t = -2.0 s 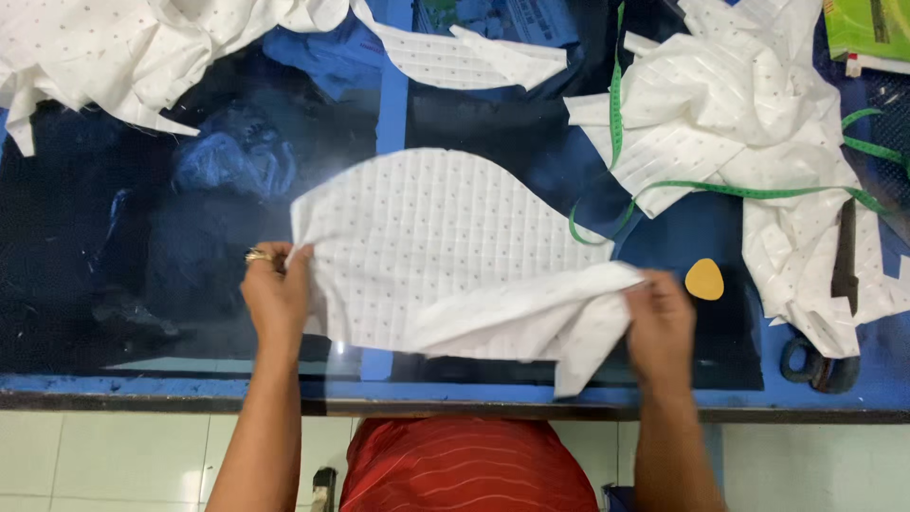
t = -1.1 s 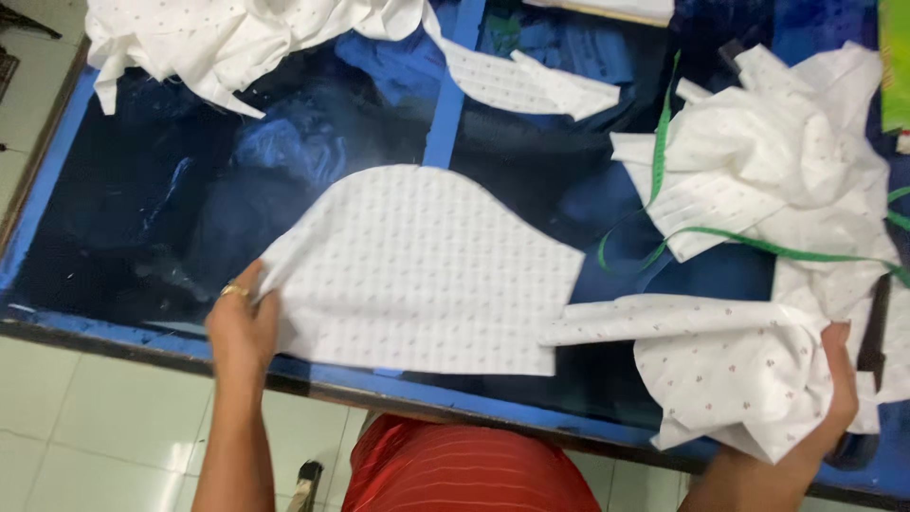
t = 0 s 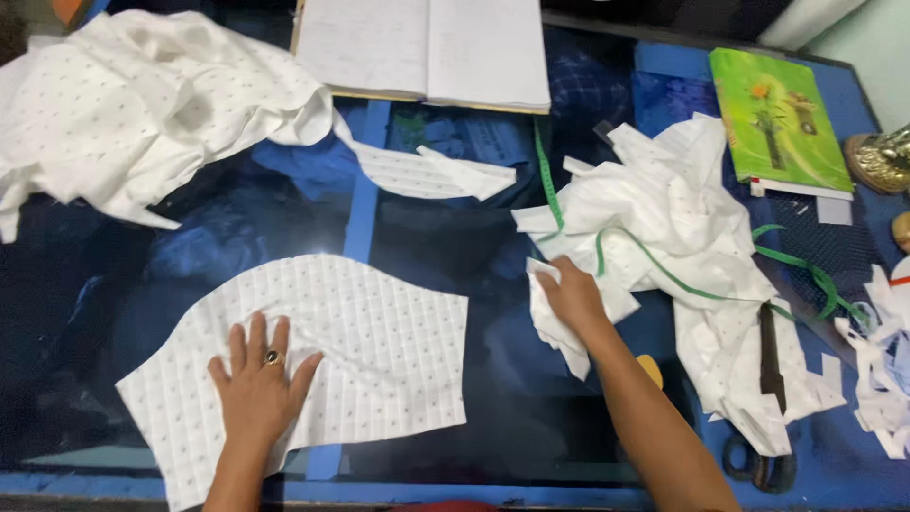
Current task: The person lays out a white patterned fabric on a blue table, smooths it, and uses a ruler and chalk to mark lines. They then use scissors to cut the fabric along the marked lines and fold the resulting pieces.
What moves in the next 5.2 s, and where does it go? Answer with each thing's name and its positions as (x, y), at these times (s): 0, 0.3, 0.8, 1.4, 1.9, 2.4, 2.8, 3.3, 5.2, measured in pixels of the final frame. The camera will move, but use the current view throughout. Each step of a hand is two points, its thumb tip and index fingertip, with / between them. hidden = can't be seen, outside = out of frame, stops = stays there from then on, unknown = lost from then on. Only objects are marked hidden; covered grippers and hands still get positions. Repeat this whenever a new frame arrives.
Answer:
white patterned sleeve piece: (313, 356) (317, 361) (368, 350) (533, 254) (540, 245) (553, 219) (565, 234) stops
white fabric offcut: (572, 313) (634, 243) hidden hidden hidden hidden hidden hidden hidden
large white patterned fabric: (149, 107) (149, 107) (149, 107) (128, 103) (136, 101) (133, 161) (274, 253) (278, 270) (245, 312)
pile of white fabric scraps: (675, 235) (691, 214) (627, 255) stops
green measuring tape: (675, 282) (673, 216) (615, 164) stops
left hand: (315, 363)/(282, 328) (323, 361)/(286, 326) (361, 247)/(367, 263) (213, 189)/(193, 166) (177, 174)/(107, 143) (244, 313)/(266, 313) (327, 400)/(322, 395) (333, 291)/(321, 319) (34, 420)/(51, 382)
right hand: (541, 279)/(550, 272) (664, 205)/(660, 191) (393, 399)/(398, 354) (582, 271)/(568, 259) (538, 297)/(560, 276) (560, 266)/(577, 247) (516, 310)/(514, 305) (465, 369)/(463, 374) (549, 354)/(537, 337)

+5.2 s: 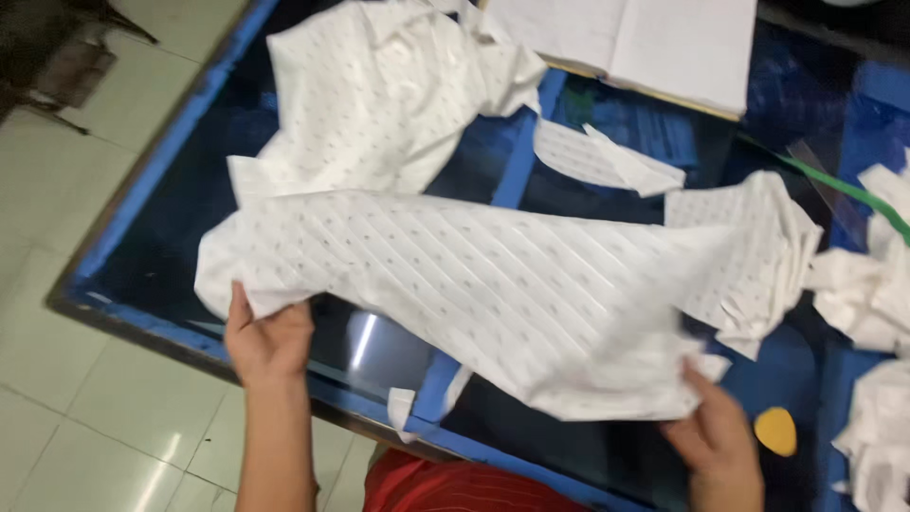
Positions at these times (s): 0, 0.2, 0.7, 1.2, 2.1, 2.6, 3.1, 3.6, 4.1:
large white patterned fabric: (419, 242) (430, 257) (450, 284) (415, 266) (408, 246) (436, 240) (465, 234) (449, 238) (441, 241)
left hand: (236, 286)/(246, 258) (255, 299)/(266, 276) (305, 322)/(308, 320) (267, 294)/(275, 267) (262, 251)/(263, 225) unknown
right hand: (690, 369)/(673, 347) (692, 401)/(713, 387) (669, 472)/(682, 497) (710, 438)/(631, 384) (629, 397)/(622, 390) unknown

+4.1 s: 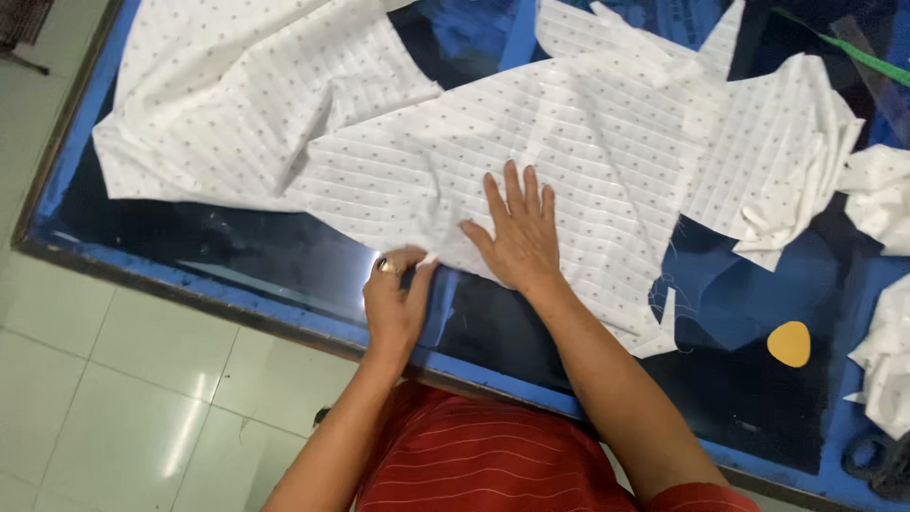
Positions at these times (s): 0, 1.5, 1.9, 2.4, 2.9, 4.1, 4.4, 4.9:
large white patterned fabric: (419, 156) (432, 161) (419, 158) (424, 183) (447, 183) (373, 158) (383, 156) (435, 168)
left hand: (435, 269)/(430, 267) (168, 367)/(169, 374) (304, 154)/(289, 119) (254, 202)/(211, 181) (488, 263)/(484, 218) (484, 279)/(486, 290) (367, 119)/(371, 79) (381, 179)/(404, 146)
right hand: (463, 226)/(488, 183) (463, 242)/(494, 186) (583, 258)/(614, 228) (651, 282)/(675, 261) (682, 343)/(693, 364) (458, 338)/(430, 339) (590, 235)/(649, 218) (566, 248)/(627, 220)

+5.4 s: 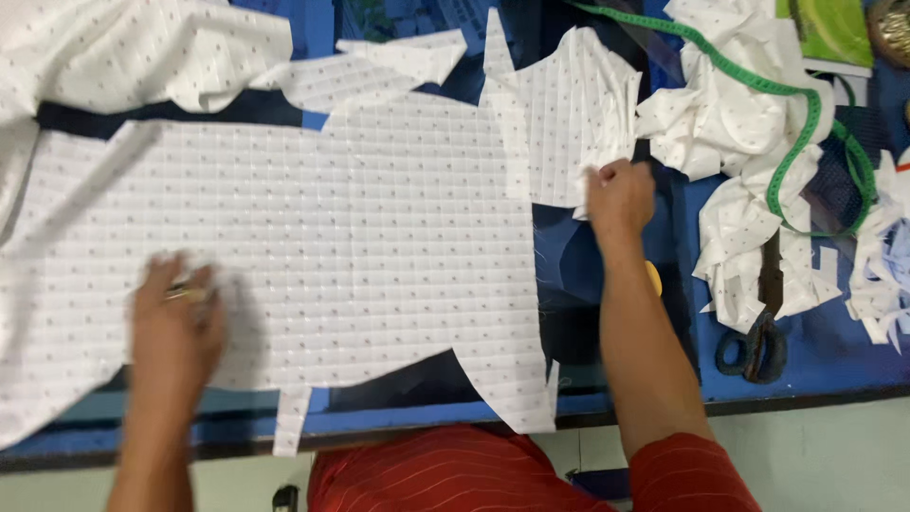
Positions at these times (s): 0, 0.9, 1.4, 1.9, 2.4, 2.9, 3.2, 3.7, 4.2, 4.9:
white patterned sleeve piece: (580, 121) (639, 209) (527, 286) (545, 319) (543, 335) (574, 226) (566, 260) (574, 287) (578, 284) (624, 230)
left hand: (217, 307)/(210, 279) (513, 273)/(511, 252) (438, 329)/(435, 339) (526, 363)/(508, 372) (460, 277)/(412, 312) (504, 297)/(476, 266) (514, 362)/(499, 362) (519, 396)/(510, 403) (524, 376)/(505, 389) (532, 283)/(497, 293)
right hand: (599, 167)/(616, 178) (730, 167)/(731, 159) (641, 286)/(639, 298) (524, 418)/(522, 395) (621, 306)/(589, 290) (669, 270)/(683, 241) (626, 337)/(618, 321) (623, 373)/(622, 354) (635, 369)/(628, 327) (717, 241)/(708, 166)

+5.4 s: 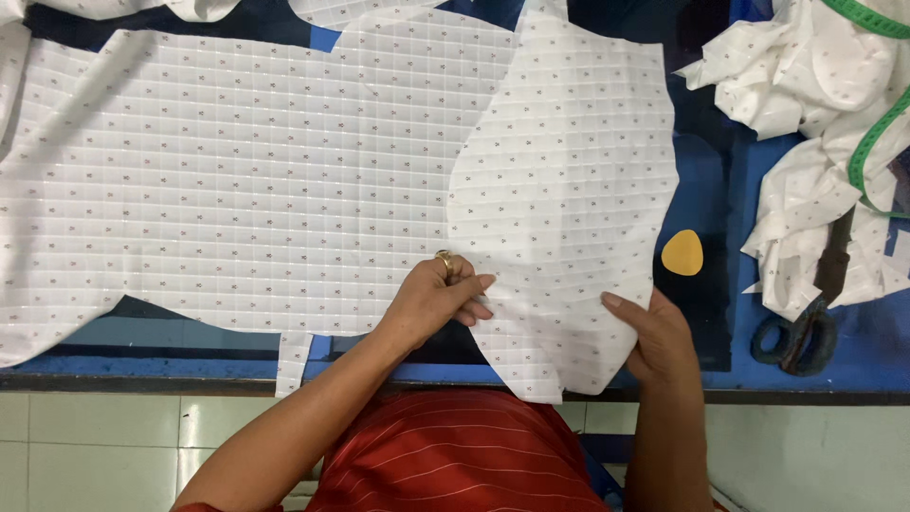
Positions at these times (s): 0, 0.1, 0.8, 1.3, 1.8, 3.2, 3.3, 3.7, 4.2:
white patterned sleeve piece: (569, 206) (568, 206) (734, 97) (642, 135) (646, 132) (654, 148) stops
left hand: (493, 285)/(479, 300) (490, 284)/(479, 298) (608, 79)/(588, 98) (552, 189)/(550, 207) (551, 199)/(543, 212) (549, 202)/(530, 140) (554, 200)/(537, 136) (560, 199)/(550, 137) (561, 198)/(550, 140)
right hand: (604, 304)/(611, 277) (603, 303)/(605, 281) (784, 140)/(819, 134) (641, 236)/(727, 220) (719, 168)/(767, 147) (579, 115)/(615, 73) (580, 117)/(616, 74) (580, 121)/(614, 79) (579, 124)/(614, 81)

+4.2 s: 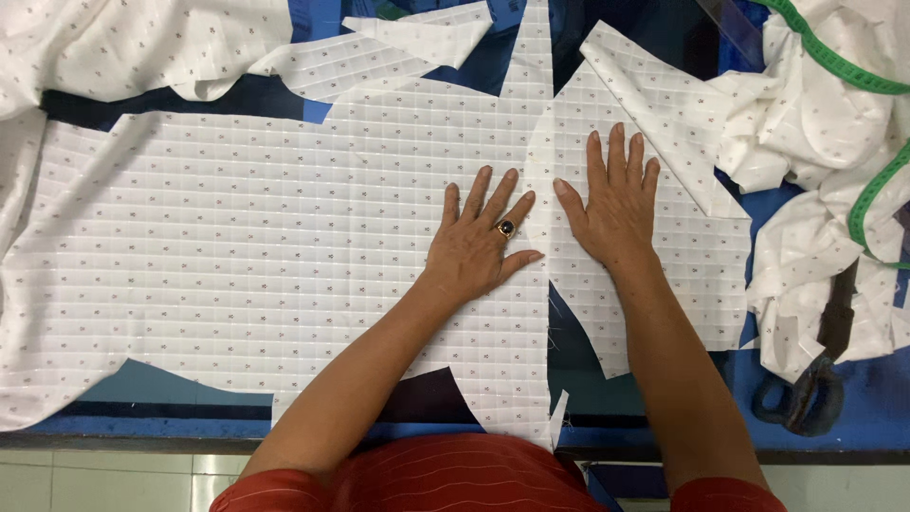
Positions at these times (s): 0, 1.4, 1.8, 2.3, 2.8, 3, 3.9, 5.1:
white patterned sleeve piece: (643, 202) (641, 210) (644, 209) (625, 184) (618, 174) stops
yellow tailor's chalk: (677, 312) (677, 312) (677, 312) (677, 312) (680, 306) (691, 286) (532, 146) (627, 225)
left hand: (543, 262)/(532, 202) (539, 263)/(530, 200) (539, 264)/(531, 201) (542, 264)/(530, 203) (542, 261)/(528, 203) (542, 260)/(529, 201) (540, 260)/(532, 203) (491, 242)/(467, 188)
right hand: (559, 188)/(594, 143) (668, 346)/(695, 352) (670, 347)/(680, 353) (612, 263)/(617, 275) (651, 311)/(706, 315) (680, 283)/(716, 282) (534, 150)/(529, 145) (627, 231)/(624, 225)

